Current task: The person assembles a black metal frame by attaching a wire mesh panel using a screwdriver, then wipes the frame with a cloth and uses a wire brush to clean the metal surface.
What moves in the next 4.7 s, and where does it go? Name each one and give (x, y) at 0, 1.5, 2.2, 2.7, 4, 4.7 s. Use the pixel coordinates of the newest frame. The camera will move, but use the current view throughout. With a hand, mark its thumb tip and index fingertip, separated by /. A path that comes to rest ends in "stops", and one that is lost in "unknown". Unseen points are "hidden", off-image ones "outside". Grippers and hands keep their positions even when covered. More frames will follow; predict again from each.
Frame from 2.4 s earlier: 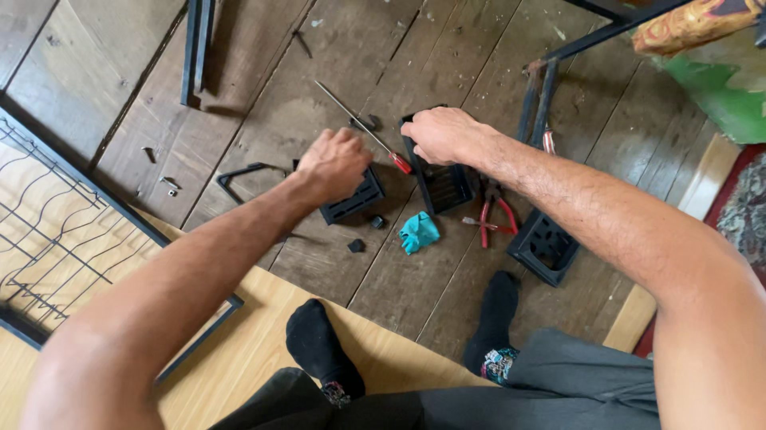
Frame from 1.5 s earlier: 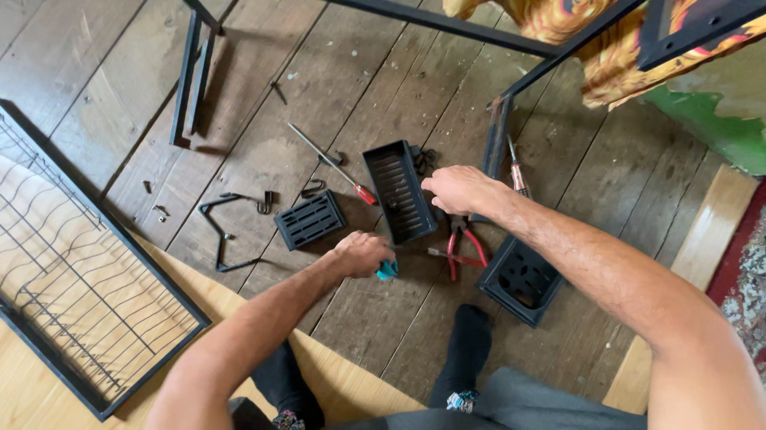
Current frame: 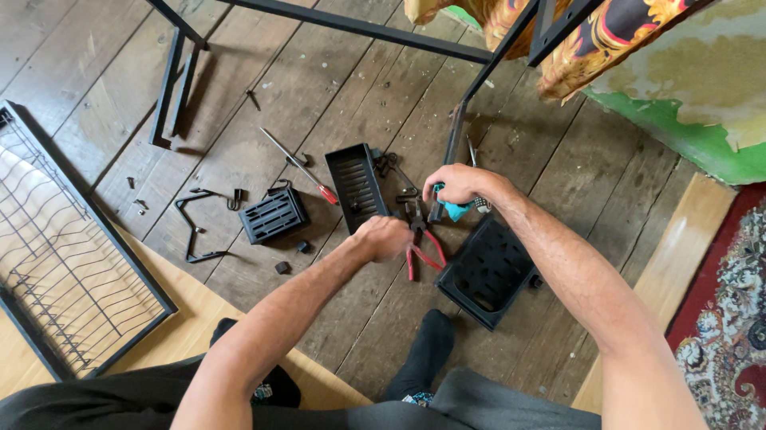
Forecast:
black metal rack frame: (371, 31) (325, 12) outside outside outside outside
teal cloth: (454, 207) (508, 100) hidden hidden hidden hidden
red-handled brush: (409, 253) (500, 109) (454, 48) (357, 34) (342, 50) (368, 80)
left hand: (404, 248)/(400, 246) (548, 8)/outside outside (342, 96)/(347, 73) (323, 137)/(321, 102) outside
right hand: (442, 199)/(427, 200) (487, 54)/(487, 52) outside outside outside outside

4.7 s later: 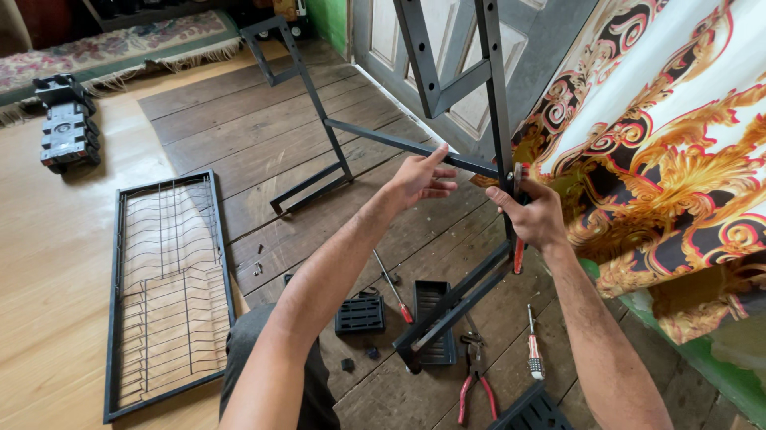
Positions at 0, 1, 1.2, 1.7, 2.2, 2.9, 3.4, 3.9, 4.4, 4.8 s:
black metal rack frame: (407, 146) (375, 135) (358, 123) (355, 110) (346, 102) (365, 120) (360, 131) (394, 137) (411, 145) (421, 145)
red-handled brush: (518, 248) (511, 249) (511, 245) (508, 246) (508, 233) (502, 206) (480, 243) (473, 255) (478, 262) (478, 259)
left hand: (442, 147)/(448, 162) (411, 127)/(421, 138) (394, 121)/(397, 127) (398, 122)/(391, 123) (398, 124)/(392, 122) (386, 124)/(383, 127) (390, 131)/(391, 139) (425, 150)/(413, 144) (442, 160)/(430, 157) (450, 173)/(431, 154)
right hand: (491, 192)/(498, 197) (515, 190)/(510, 188) (517, 191)/(511, 188) (501, 195)/(509, 171) (497, 191)/(507, 167) (472, 232)/(472, 211) (472, 206)/(475, 212) (475, 211)/(477, 194) (488, 216)/(489, 206) (487, 215)/(490, 208)

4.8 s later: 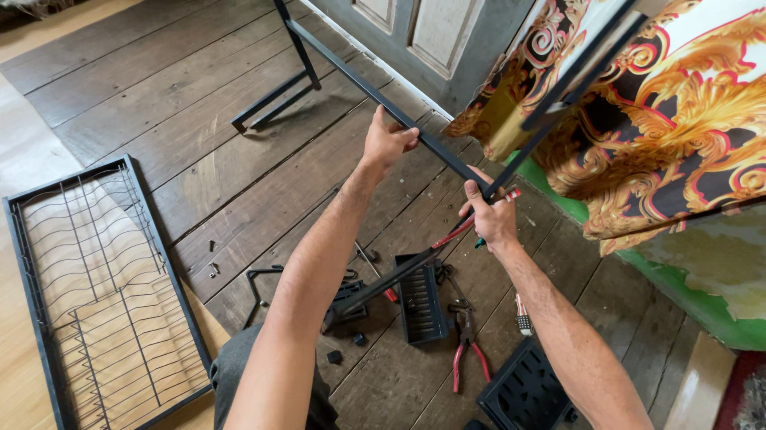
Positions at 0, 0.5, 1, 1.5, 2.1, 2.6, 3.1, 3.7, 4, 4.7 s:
black metal rack frame: (377, 98) (383, 102) (393, 124) (409, 162) (413, 167) (413, 164) (415, 161) (410, 152) (399, 139) (438, 151)
teal cloth: (480, 242) (483, 241) (487, 255) (485, 275) (487, 275) (518, 280) (494, 314) (495, 307) (526, 222) (586, 190)
red-handled brush: (458, 231) (472, 232) (483, 255) (482, 275) (475, 276) (511, 278) (495, 312) (499, 310) (511, 317) (511, 317)
left hand: (414, 128)/(388, 104) (424, 150)/(397, 123) (454, 274)/(446, 241) (430, 320)/(433, 288) (423, 331)/(423, 300) (425, 328)/(425, 302) (432, 327)/(432, 299) (431, 320)/(429, 298) (432, 321)/(431, 300) (579, 177)/(569, 198)
right hand: (466, 181)/(466, 168) (461, 185)/(465, 170) (460, 202)/(462, 186) (458, 229)/(457, 217) (451, 239)/(456, 229) (490, 262)/(487, 257) (477, 294)/(481, 298) (473, 285)/(484, 281) (536, 186)/(523, 186) (608, 134)/(581, 144)

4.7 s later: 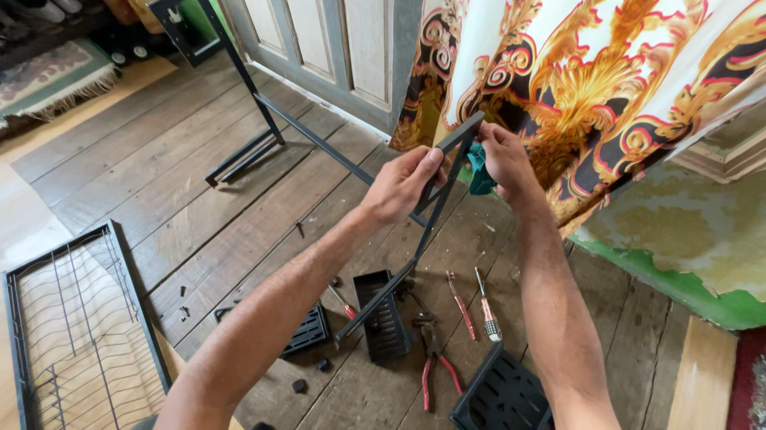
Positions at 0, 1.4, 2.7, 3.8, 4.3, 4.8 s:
black metal rack frame: (335, 153) (322, 150) (318, 144) (312, 143) stops
teal cloth: (480, 171) (441, 154) (461, 142) (431, 176) (422, 184) (411, 178)
left hand: (432, 152)/(442, 173) (409, 152)/(421, 179) (407, 152)/(415, 161) (409, 153)/(417, 138) (405, 157)/(410, 128) (405, 163)/(422, 134)
right hand: (481, 120)/(466, 133) (471, 134)/(443, 152) (466, 142)/(473, 126) (433, 171)/(447, 172) (427, 178)/(417, 152) (424, 175)/(418, 161)

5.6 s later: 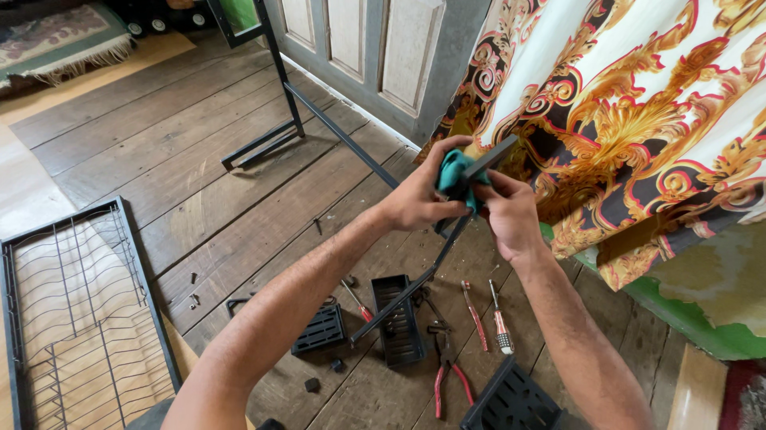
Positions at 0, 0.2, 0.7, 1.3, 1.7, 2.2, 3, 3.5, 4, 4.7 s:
black metal rack frame: (349, 142) (346, 140) (349, 142) (351, 140) (362, 144) (366, 144) (368, 141) (372, 150) stops
teal cloth: (455, 176) (439, 188) (423, 211) (436, 152) (467, 167) (498, 144) (477, 162) (437, 211) (418, 217) (480, 235)
left hand: (466, 213)/(468, 142) (454, 225)/(468, 160) (430, 228)/(448, 200) (438, 158)/(444, 152) (455, 180)/(469, 144) (491, 160)/(500, 110) (452, 170)/(469, 129) (434, 215)/(431, 195) (433, 215)/(432, 208) (476, 255)/(474, 235)
right hand: (477, 182)/(467, 172) (467, 212)/(457, 195) (454, 213)/(456, 195) (472, 162)/(473, 137) (467, 154)/(481, 121) (492, 144)/(500, 111) (481, 147)/(477, 127) (482, 148)/(481, 129) stops

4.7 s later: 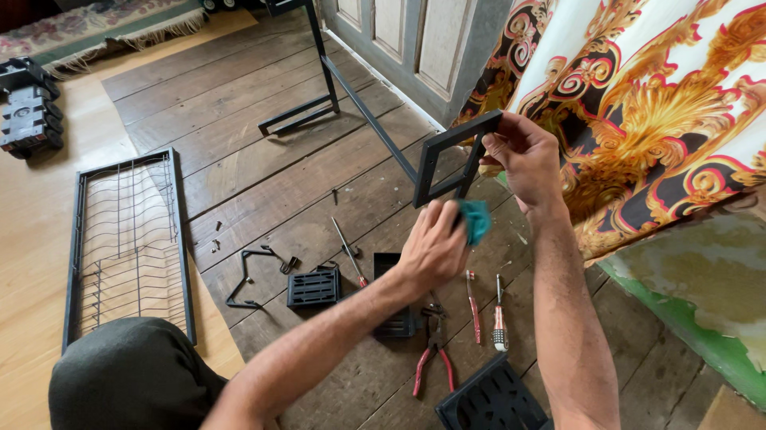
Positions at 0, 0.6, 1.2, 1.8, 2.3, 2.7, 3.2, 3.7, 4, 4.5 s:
teal cloth: (474, 221) (442, 213) (411, 206) (414, 191) (461, 178) (434, 198) (439, 222) (467, 210) (453, 225) (457, 226)
left hand: (467, 241)/(467, 221) (459, 200)/(467, 179) (441, 234)/(444, 222) (423, 181)/(432, 174) (454, 175)/(466, 168) (439, 184)/(448, 183) (428, 220)/(436, 194) (463, 211)/(466, 194) (449, 228)/(453, 207) (450, 229)/(451, 214)

